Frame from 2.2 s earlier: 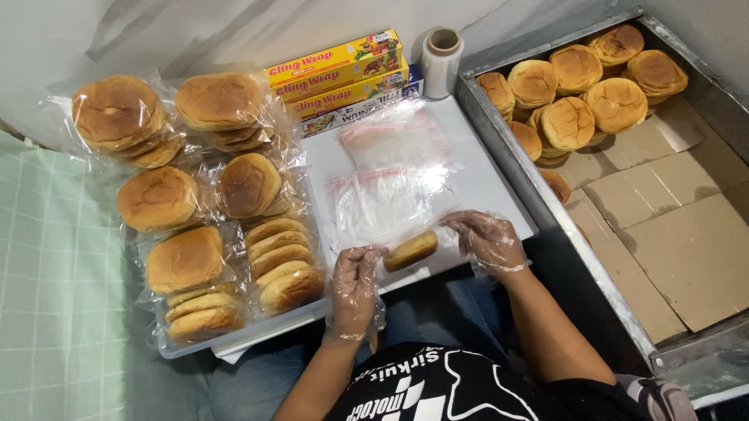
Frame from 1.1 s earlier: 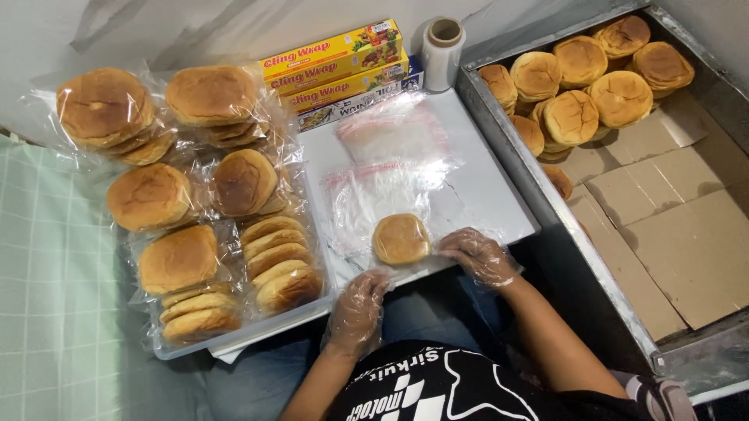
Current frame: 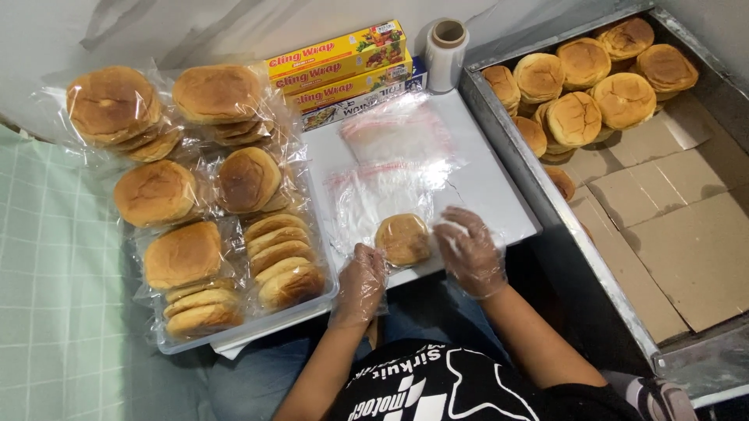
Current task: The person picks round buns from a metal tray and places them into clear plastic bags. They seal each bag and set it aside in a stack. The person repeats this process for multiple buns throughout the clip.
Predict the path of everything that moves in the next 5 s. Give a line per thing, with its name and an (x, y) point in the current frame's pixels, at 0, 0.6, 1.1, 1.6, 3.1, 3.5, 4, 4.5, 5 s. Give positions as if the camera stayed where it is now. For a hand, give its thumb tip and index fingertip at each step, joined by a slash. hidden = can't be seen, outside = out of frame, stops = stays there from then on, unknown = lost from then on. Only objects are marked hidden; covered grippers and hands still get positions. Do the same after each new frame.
round bun in a clear plastic bag: (403, 240) (398, 234) (416, 244) (402, 283) (286, 268) (247, 222) (246, 177) stops
left hand: (377, 251)/(373, 259) (373, 260)/(341, 234) (412, 270)/(377, 227) (404, 291)/(401, 264) (269, 287)/(263, 275) (223, 244)/(229, 228) (252, 203)/(232, 208) (257, 228)/(243, 240) (371, 242)/(353, 236)
right hand: (436, 235)/(432, 227) (399, 260)/(393, 220) (445, 216)/(409, 227) (432, 250)/(409, 264) (418, 274)/(403, 262) (432, 229)/(426, 218) (429, 228)/(426, 218) (430, 229)/(427, 218) (412, 244)/(415, 234)

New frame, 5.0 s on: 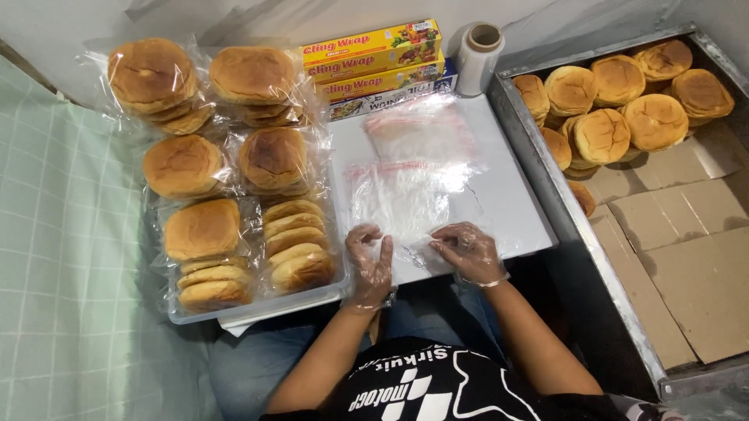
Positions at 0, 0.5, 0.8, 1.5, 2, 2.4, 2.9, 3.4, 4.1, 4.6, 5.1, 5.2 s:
clear plastic bag: (400, 208) (401, 207) (403, 206) (401, 205) (401, 205) (402, 200) (404, 202) (407, 201) (416, 196) (421, 191) stops
left hand: (388, 237)/(371, 229) (380, 232)/(368, 224) (381, 233)/(371, 224) (381, 233)/(373, 226) (383, 233)/(374, 226) (382, 234)/(375, 226) (383, 234)/(374, 227) (389, 234)/(376, 216) (390, 235)/(385, 223) (391, 232)/(384, 228) (392, 232)/(387, 235) (392, 233)/(387, 236)
right hand: (427, 244)/(431, 235) (406, 247)/(405, 230) (411, 241)/(408, 234) (425, 244)/(418, 235) (435, 221)/(433, 216) (439, 217)/(435, 207) (439, 213)/(437, 212) (431, 228)/(437, 223) (417, 237)/(426, 225) (417, 234)/(417, 223) stops

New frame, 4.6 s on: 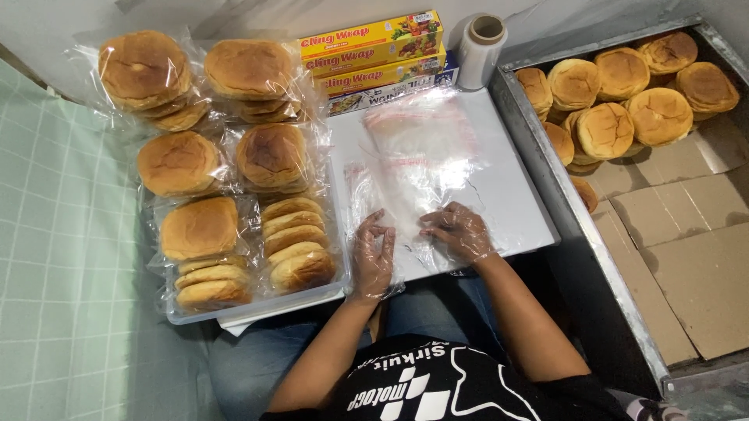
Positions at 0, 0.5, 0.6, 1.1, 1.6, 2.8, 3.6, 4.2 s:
clear plastic bag: (424, 187) (425, 188) (425, 188) (425, 190) (426, 191) (415, 199) (408, 204) (502, 181)
left hand: (394, 230)/(387, 225) (395, 230)/(390, 233) (395, 230)/(390, 233) (395, 231)/(391, 233) (396, 231)/(392, 234) (396, 231)/(394, 232) (400, 231)/(394, 235) (415, 275)/(394, 253)
right hand: (419, 231)/(419, 219) (423, 228)/(422, 221) (425, 229)/(424, 222) (422, 231)/(422, 223) (417, 236)/(419, 221) (409, 240)/(408, 227) (425, 230)/(420, 222) (485, 228)/(492, 227)

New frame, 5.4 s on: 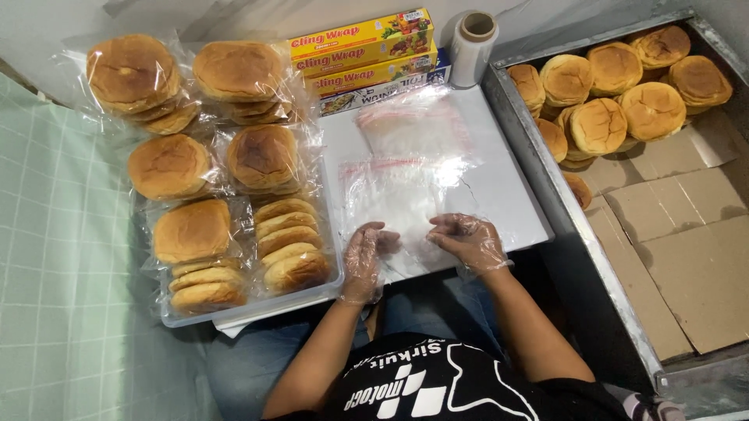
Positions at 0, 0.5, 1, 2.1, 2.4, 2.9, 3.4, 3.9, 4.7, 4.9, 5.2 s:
clear plastic bag: (410, 201) (410, 208) (410, 213) (402, 229) (395, 233) (386, 232) (397, 219) stops
round golden bun: (577, 191) (577, 191) (577, 191) (577, 191) (577, 191) (577, 191) (577, 191) (577, 191) (575, 189) (577, 188) (593, 192)
left hand: (367, 229)/(380, 223) (382, 232)/(391, 227) (390, 237)/(376, 215) (395, 240)/(401, 235) (396, 242)/(403, 235) (440, 267)/(441, 258) (432, 263)/(436, 254) (394, 235)/(393, 234) (396, 241)/(396, 238) stops
right hand: (429, 237)/(431, 218) (430, 233)/(430, 222) (431, 242)/(444, 232) (407, 259)/(403, 243) (398, 268)/(404, 262) (401, 268)/(398, 253) (391, 222)/(374, 207) (443, 263)/(450, 268) (570, 193)/(575, 201) (569, 191)/(578, 188) (590, 179)/(603, 173)

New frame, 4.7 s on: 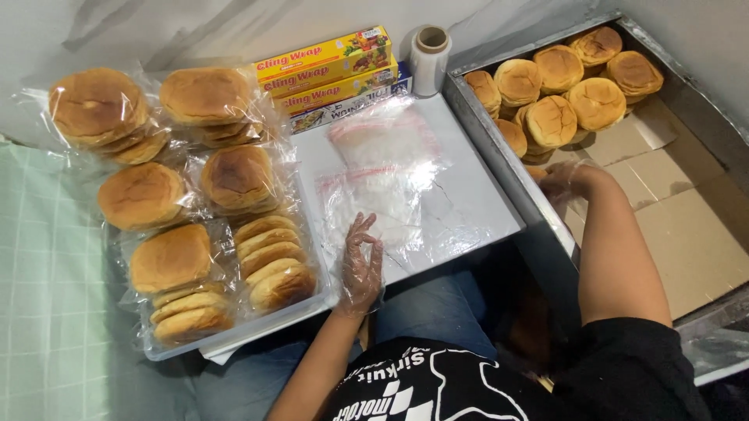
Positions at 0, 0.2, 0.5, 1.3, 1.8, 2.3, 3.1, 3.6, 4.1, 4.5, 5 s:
clear plastic bag: (378, 220) (378, 220) (379, 220) (375, 218) (388, 214) (397, 211) (402, 257) (384, 246) (377, 238) (401, 248) (395, 252)
round golden bun: (538, 178) (539, 177) (553, 177) (414, 249) (391, 216) (398, 207) (398, 261) (376, 250) (372, 244) (406, 257) (398, 263)
left hand: (378, 243)/(378, 241) (378, 243)/(378, 241) (377, 245)/(377, 242) (374, 243)/(386, 232) (403, 262)/(412, 236) (402, 295)/(386, 246) (383, 241)/(390, 232) (360, 236)/(359, 222) (338, 233)/(353, 213) (371, 250)/(368, 221) (364, 230)/(382, 234)
right hand: (535, 183)/(541, 190) (534, 181)/(541, 177) (550, 167)/(561, 161) (423, 240)/(414, 226) (408, 240)/(410, 213) (423, 217)/(424, 195) (408, 247)/(399, 224) (505, 178)/(470, 175) (408, 252)/(399, 223) (407, 221)/(399, 220) (420, 221)/(403, 219)

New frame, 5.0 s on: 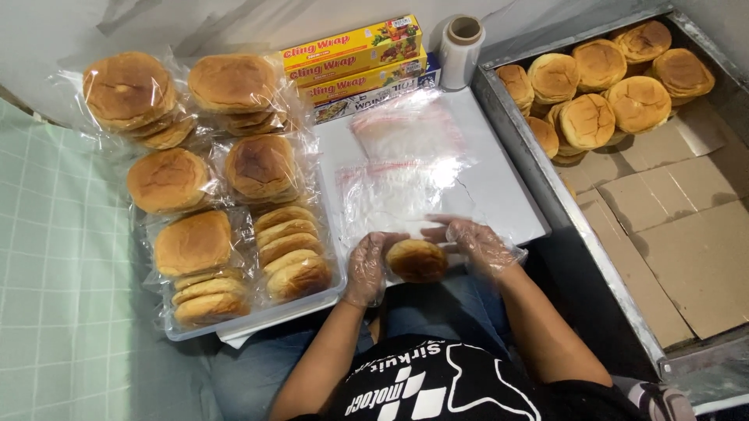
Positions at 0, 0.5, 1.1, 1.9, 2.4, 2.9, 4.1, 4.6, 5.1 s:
clear plastic bag: (415, 250) (427, 257) (419, 249) (425, 226) (424, 227) (428, 230) (423, 230) (422, 232) (441, 205)
round golden bun: (417, 261) (430, 268) (420, 256) (425, 222) (424, 226) (428, 230) (423, 230) (422, 232) (441, 205)
left hand: (385, 225)/(403, 230) (411, 243)/(411, 246) (388, 226)/(406, 228) (406, 254)/(412, 250) (395, 247)/(403, 254) (392, 239)/(394, 253) (393, 239)/(390, 246) (382, 239)/(382, 223) (388, 235)/(380, 224)
right hand: (445, 221)/(426, 217) (446, 216)/(435, 219) (433, 231)/(428, 227) (459, 237)/(454, 245) (454, 243)/(450, 246) (456, 222)/(456, 231) (439, 238)/(423, 224) (420, 264)/(416, 220) (436, 224)/(439, 201)

